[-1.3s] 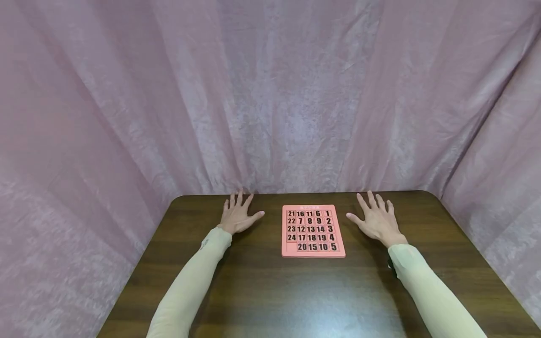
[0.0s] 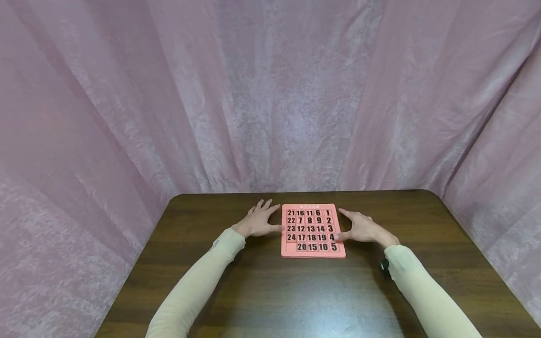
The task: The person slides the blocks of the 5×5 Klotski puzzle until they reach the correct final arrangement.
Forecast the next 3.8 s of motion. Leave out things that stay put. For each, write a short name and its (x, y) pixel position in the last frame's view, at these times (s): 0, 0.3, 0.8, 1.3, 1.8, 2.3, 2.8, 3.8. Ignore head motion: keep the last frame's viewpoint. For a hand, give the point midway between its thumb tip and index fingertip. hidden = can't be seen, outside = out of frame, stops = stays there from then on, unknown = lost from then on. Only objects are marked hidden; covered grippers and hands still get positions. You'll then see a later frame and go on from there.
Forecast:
left hand: (280, 214) (287, 223) (290, 227) (293, 229) (287, 221) (292, 240) (292, 242) (293, 236)

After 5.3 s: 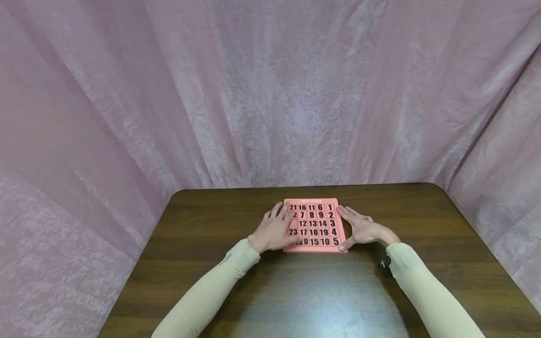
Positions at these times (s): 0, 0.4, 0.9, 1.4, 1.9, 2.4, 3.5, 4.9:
left hand: (296, 223) (294, 220) (295, 225) (293, 220) (294, 210) (294, 215) (305, 213) (313, 214)

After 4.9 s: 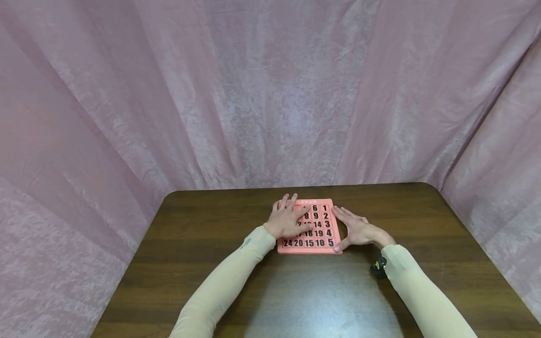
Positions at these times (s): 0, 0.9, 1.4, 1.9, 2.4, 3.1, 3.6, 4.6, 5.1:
left hand: (308, 214) (297, 215) (311, 213) (318, 215) (310, 214) (318, 213) unknown

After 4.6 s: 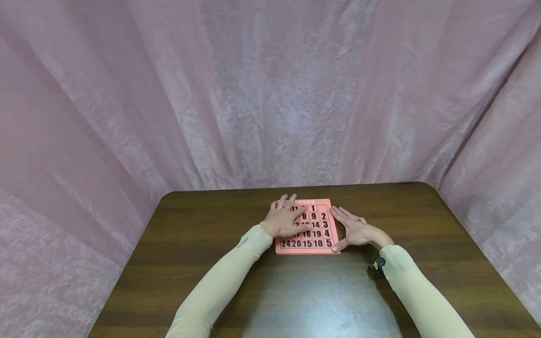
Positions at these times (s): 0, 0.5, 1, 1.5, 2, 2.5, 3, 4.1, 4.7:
left hand: (305, 214) (287, 220) (283, 225) stops
right hand: (327, 227) (326, 225) (318, 227) (316, 221) (317, 225) (317, 232) (317, 229) (321, 242) (320, 236)

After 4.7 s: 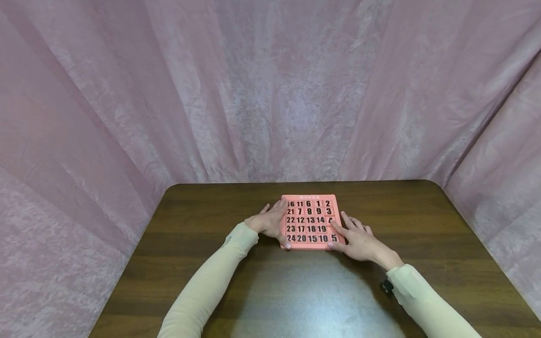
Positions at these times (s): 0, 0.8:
right hand: (326, 232) (331, 250)

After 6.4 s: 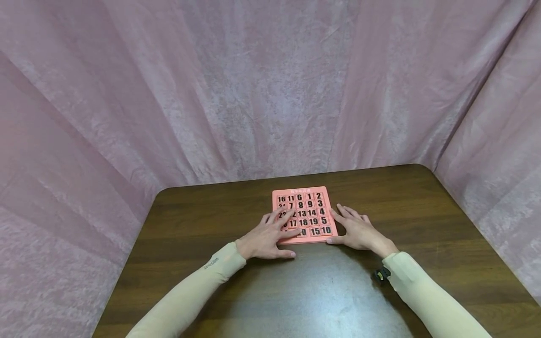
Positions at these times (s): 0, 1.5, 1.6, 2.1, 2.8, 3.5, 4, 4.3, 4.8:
left hand: (296, 241) (289, 241) (290, 241) (283, 232) (282, 238) (282, 220) stops

